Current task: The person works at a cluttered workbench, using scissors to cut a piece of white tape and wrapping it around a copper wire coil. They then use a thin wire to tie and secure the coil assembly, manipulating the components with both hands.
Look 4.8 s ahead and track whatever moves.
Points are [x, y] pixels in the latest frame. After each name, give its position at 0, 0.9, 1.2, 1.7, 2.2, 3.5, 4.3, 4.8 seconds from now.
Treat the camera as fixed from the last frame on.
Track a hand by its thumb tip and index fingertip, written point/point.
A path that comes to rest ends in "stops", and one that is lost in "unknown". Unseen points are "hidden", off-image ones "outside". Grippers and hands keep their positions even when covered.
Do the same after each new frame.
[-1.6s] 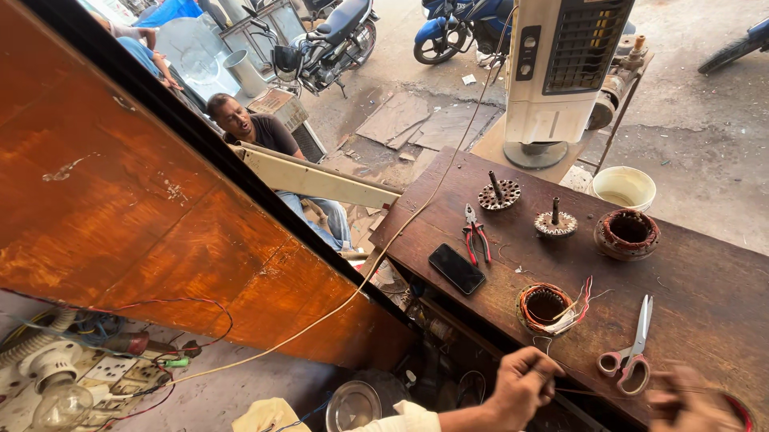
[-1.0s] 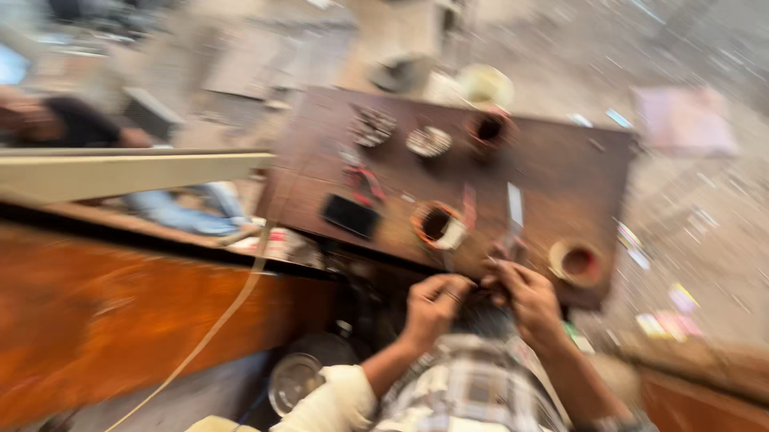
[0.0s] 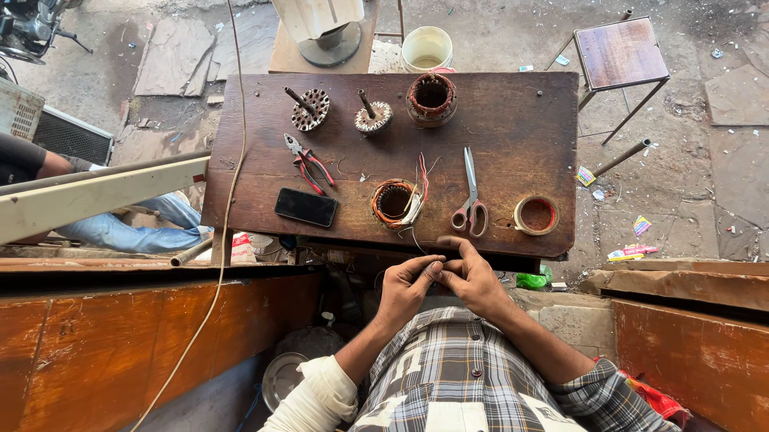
left hand: [438, 268]/[443, 258] [425, 279]/[419, 250] [416, 277]/[429, 258] [437, 268]/[440, 263] [436, 263]/[438, 262] [431, 271]/[432, 266] [408, 273]/[409, 266] [380, 272]/[379, 264]
right hand: [437, 272]/[442, 242] [465, 251]/[466, 249] [463, 248]/[465, 247] [446, 263]/[447, 256] [447, 270]/[450, 261] [441, 276]/[443, 263] [420, 276]/[421, 266] [399, 273]/[396, 267]

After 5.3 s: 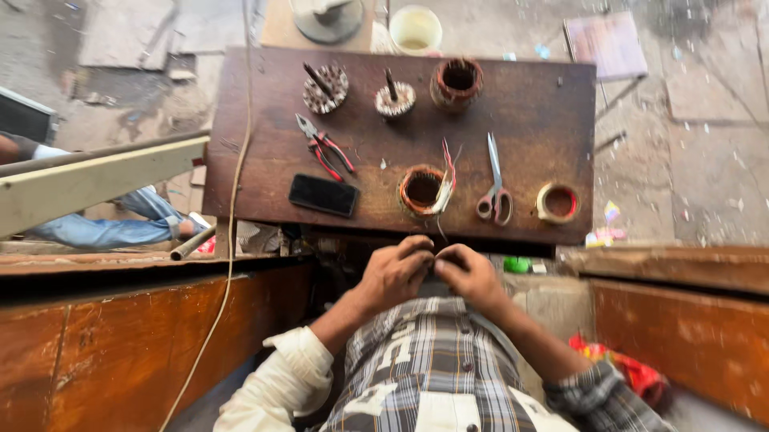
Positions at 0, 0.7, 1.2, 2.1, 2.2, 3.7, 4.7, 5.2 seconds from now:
scissors with reddish handles: [496, 187] [496, 187] [496, 187] [496, 187] [496, 187] [468, 251] [523, 193] [523, 193]
left hand: [428, 267]/[430, 259] [473, 283]/[477, 275] [487, 295]/[489, 284] [468, 265]/[471, 258] [464, 263]/[466, 257] [448, 223]/[447, 213] [387, 220]/[389, 188] [430, 243]/[425, 211]
right hand: [439, 267]/[437, 260] [484, 282]/[485, 273] [493, 289]/[492, 281] [475, 261]/[473, 259] [465, 249]/[460, 260] [466, 269]/[459, 221] [467, 225]/[466, 222] [464, 225]/[460, 225]

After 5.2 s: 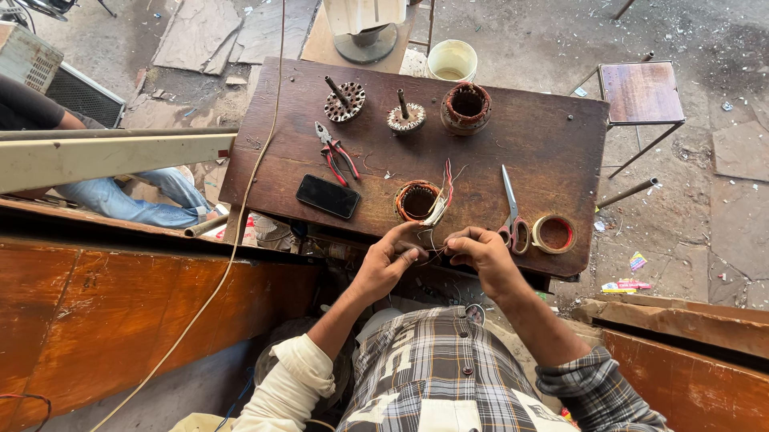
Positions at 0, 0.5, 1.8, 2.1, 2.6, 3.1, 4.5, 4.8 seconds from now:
short thin copper wire: [434, 256] [413, 255] [432, 262] [427, 265] [430, 264] hidden hidden hidden
left hand: [416, 252]/[417, 222] [403, 241]/[404, 226] [426, 265]/[430, 267] [422, 266]/[422, 268] [422, 264]/[425, 266] [425, 266]/[427, 274] [426, 273]/[424, 279] [433, 273]/[431, 281]
right hand: [453, 240]/[450, 240] [424, 260]/[420, 257] [437, 272]/[439, 262] [432, 271]/[435, 262] [438, 269]/[439, 261] [432, 274]/[432, 260] [431, 282]/[431, 268] [443, 281]/[440, 266]

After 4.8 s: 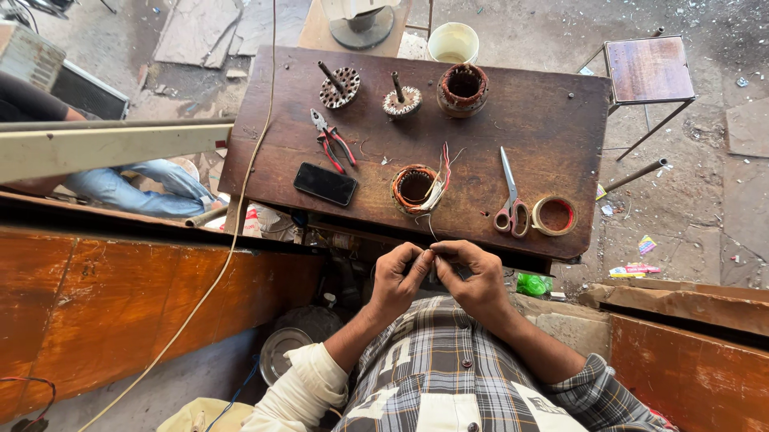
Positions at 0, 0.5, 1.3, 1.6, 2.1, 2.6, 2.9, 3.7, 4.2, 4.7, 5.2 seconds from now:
copper-wound stator with white sleeves and lead wires: [417, 190] [417, 190] [417, 190] [417, 190] [417, 190] [417, 190] [424, 194] stops
short thin copper wire: hidden hidden [471, 262] [466, 261] [463, 255] [442, 249] [444, 258] [438, 263] [427, 257] [418, 254] [419, 256]
left hand: [429, 255]/[428, 263] [454, 258]/[446, 261] [453, 250]/[455, 245] [452, 242]/[455, 246] [444, 236]/[446, 240] [397, 211]/[391, 195] [414, 231]/[426, 200] [422, 226]/[433, 210] [419, 231]/[438, 204] [408, 224]/[433, 201] [411, 222]/[444, 216]
right hand: [439, 262]/[436, 248] [464, 249]/[444, 265] [473, 281]/[463, 279] [485, 283]/[472, 277] [482, 274]/[479, 271] [452, 258]/[452, 260] [447, 268]/[449, 271] [438, 276]/[438, 277] [428, 269]/[426, 272] [420, 268]/[418, 271] [422, 269]/[420, 274]

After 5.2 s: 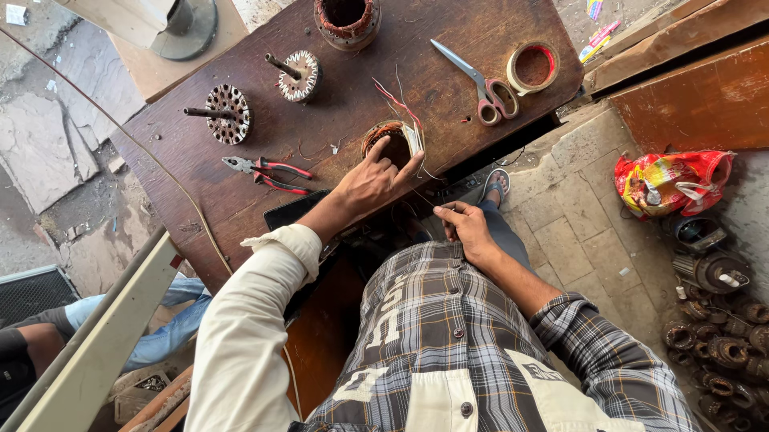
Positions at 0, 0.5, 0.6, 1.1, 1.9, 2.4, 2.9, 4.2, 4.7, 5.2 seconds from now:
short thin copper wire: [425, 199] [428, 196] [428, 197] [420, 192] [395, 187] [390, 159] [390, 157] [389, 174] stops
long white binding thread: hidden hidden hidden hidden [415, 198] [469, 215] [472, 234] [446, 218] [449, 212] [450, 213]
left hand: [395, 179]/[421, 150] [401, 180]/[403, 146] [393, 168]/[393, 138] [385, 163]/[390, 161] [381, 180]/[412, 187] [353, 133]/[379, 146] [368, 139]/[378, 147] [375, 189]/[386, 185] [379, 186]/[389, 182] [382, 184]/[390, 179]
right hand: [438, 209]/[438, 214] [439, 205]/[439, 210] [438, 206]/[438, 210] [427, 198]/[428, 203] [439, 221]/[433, 215] [571, 254]/[570, 247] [617, 316]/[634, 319] [407, 162]/[398, 158] [418, 171]/[402, 171] [415, 166]/[400, 171]

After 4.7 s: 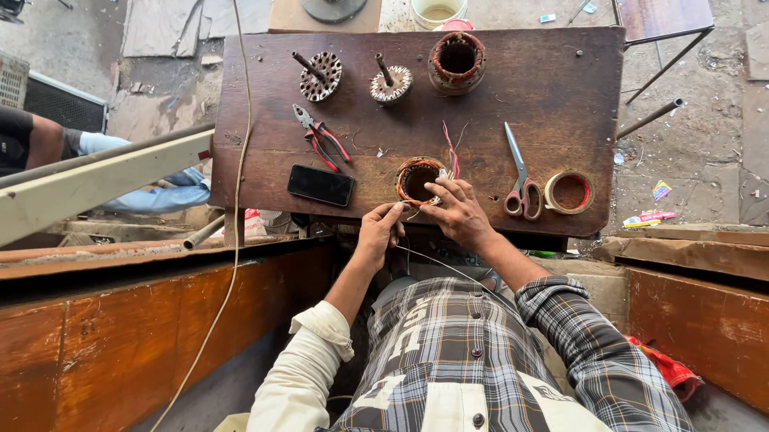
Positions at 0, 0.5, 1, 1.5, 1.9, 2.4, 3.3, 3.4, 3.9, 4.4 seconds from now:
short thin copper wire: [412, 203] [412, 203] [417, 211] [433, 209] [426, 211] [425, 209] [428, 213] [429, 214] [430, 216] [429, 206]
left hand: [398, 206]/[408, 209] [402, 206]/[411, 207] [410, 205]/[415, 209] [419, 201]/[420, 204] [425, 220]/[426, 212] [426, 215]/[429, 214] [429, 223]/[429, 215] [426, 221]/[425, 213] [428, 222]/[428, 217] [418, 212]/[415, 216]
right hand: [436, 216]/[423, 207] [436, 211]/[422, 206] [407, 215]/[406, 222] [444, 214]/[446, 208] [431, 222]/[429, 212] [431, 217]/[427, 205] [434, 218]/[426, 212] [431, 213]/[426, 210] [439, 222]/[436, 208] [440, 205]/[441, 201]

